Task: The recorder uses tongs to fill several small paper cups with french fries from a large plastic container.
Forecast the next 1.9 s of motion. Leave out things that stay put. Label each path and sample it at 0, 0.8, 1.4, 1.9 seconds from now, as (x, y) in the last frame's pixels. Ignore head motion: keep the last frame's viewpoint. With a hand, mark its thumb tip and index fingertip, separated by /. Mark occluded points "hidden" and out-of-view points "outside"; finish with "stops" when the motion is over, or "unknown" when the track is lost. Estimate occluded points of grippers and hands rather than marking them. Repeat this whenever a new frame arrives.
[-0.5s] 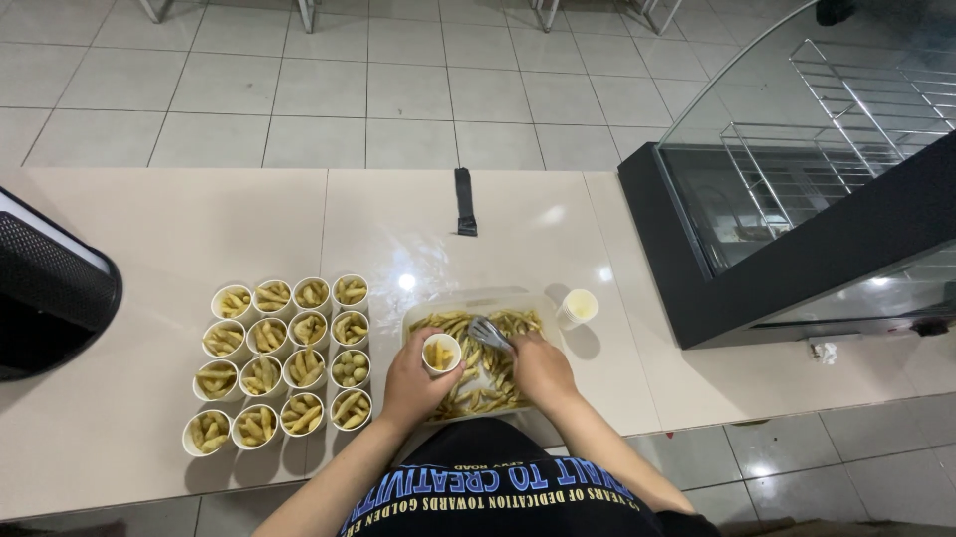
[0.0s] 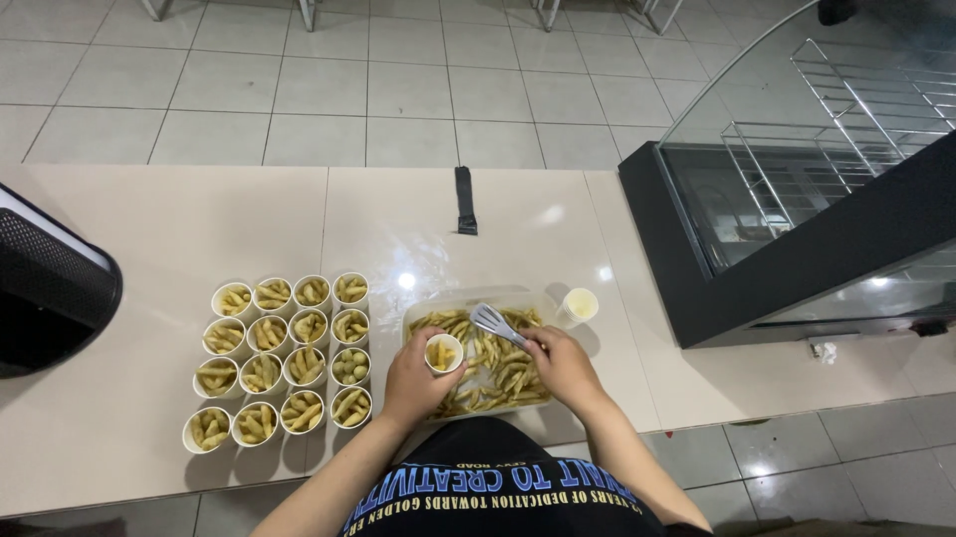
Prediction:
metal tongs: (497, 325) (510, 352) (537, 379) (465, 402)
right hand: (527, 343)/(523, 332) (532, 369)/(535, 364) (547, 376)/(565, 386) (480, 398)/(483, 398)

